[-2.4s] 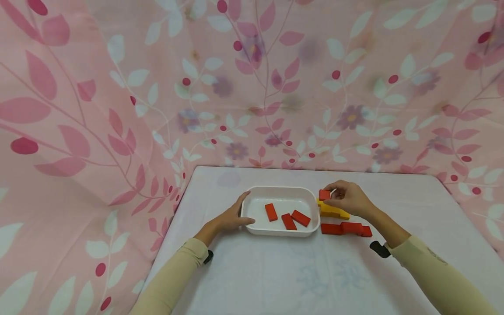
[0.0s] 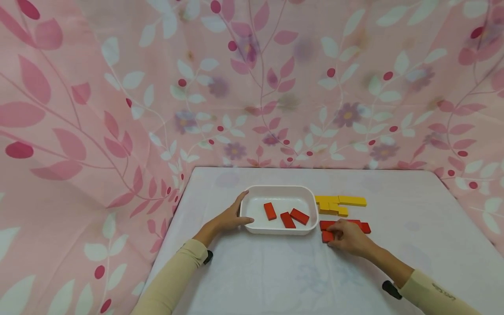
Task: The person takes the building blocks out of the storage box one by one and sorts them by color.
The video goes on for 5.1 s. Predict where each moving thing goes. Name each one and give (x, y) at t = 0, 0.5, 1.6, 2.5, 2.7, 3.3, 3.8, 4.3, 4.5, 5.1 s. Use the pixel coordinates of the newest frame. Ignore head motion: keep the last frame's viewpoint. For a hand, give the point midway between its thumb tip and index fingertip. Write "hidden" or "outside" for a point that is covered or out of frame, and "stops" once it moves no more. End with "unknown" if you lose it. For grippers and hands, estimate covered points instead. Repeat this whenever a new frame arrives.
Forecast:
right hand: (326, 240) (326, 239) (320, 220) (294, 199) (288, 198) (273, 199) (265, 207) (263, 211) (263, 212) (265, 216)

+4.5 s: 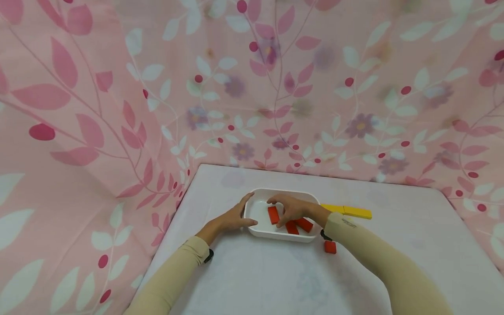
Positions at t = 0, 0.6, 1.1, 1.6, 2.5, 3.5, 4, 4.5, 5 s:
rectangular red block: (273, 214) (274, 215) (272, 215) (273, 211) (287, 202) (333, 213) (347, 229) (352, 243) (350, 249)
right hand: (269, 215) (270, 220) (269, 218) (270, 214) (285, 205) (329, 214) (343, 231) (349, 245) (347, 252)

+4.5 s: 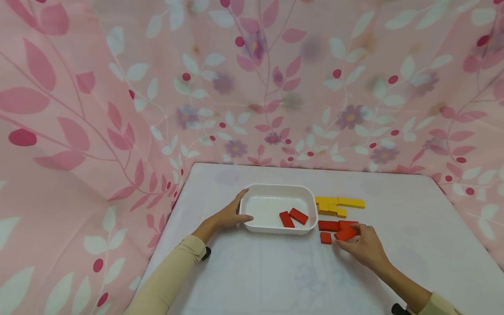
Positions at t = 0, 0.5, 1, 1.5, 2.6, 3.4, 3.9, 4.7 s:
rectangular red block: (346, 234) (345, 239) (341, 241) (341, 239) (336, 239) stops
right hand: (343, 236) (342, 243) (338, 245) (342, 244) (320, 221) (297, 207) (283, 212) (283, 221)

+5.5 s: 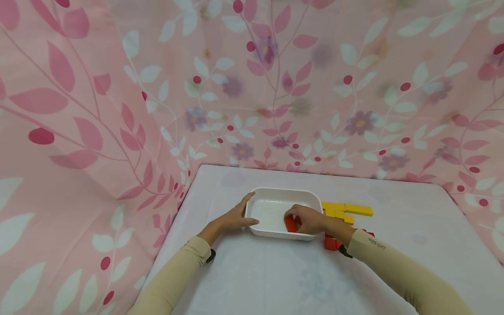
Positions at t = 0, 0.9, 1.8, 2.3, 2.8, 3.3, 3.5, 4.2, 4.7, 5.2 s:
rectangular red block: (291, 223) (293, 211) (310, 209) (334, 216) (359, 231) (372, 241) (372, 245) (370, 253) (369, 250) (367, 248)
right hand: (288, 227) (289, 212) (305, 212) (329, 218) (356, 231) (370, 242) (372, 245) (369, 254) (368, 252) (370, 249)

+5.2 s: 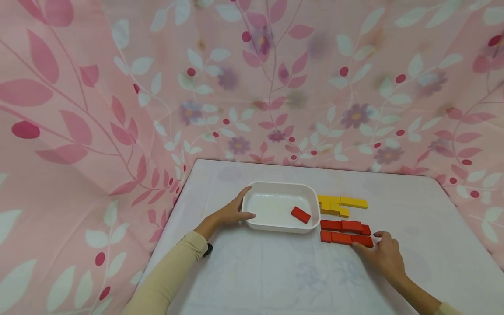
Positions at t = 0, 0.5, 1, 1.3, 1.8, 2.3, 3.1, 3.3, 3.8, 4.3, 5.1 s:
rectangular red block: (301, 214) (301, 214) (301, 214) (301, 214) (301, 214) (301, 214) (300, 216) (296, 212) (291, 214) (287, 208) (315, 202)
right hand: (365, 242) (361, 232) (346, 215) (331, 210) (315, 206) (296, 199) (288, 211) (291, 217) (285, 215) (281, 209) (306, 204)

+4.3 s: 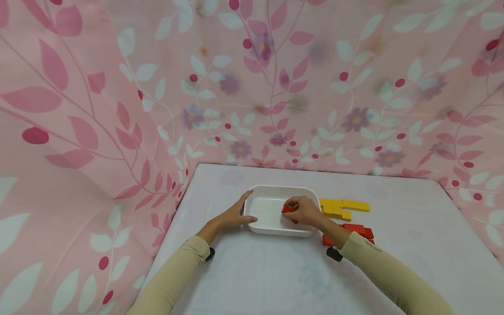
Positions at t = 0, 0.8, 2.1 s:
rectangular red block: (289, 211) (316, 205) (393, 243)
right hand: (283, 212) (308, 207) (385, 247)

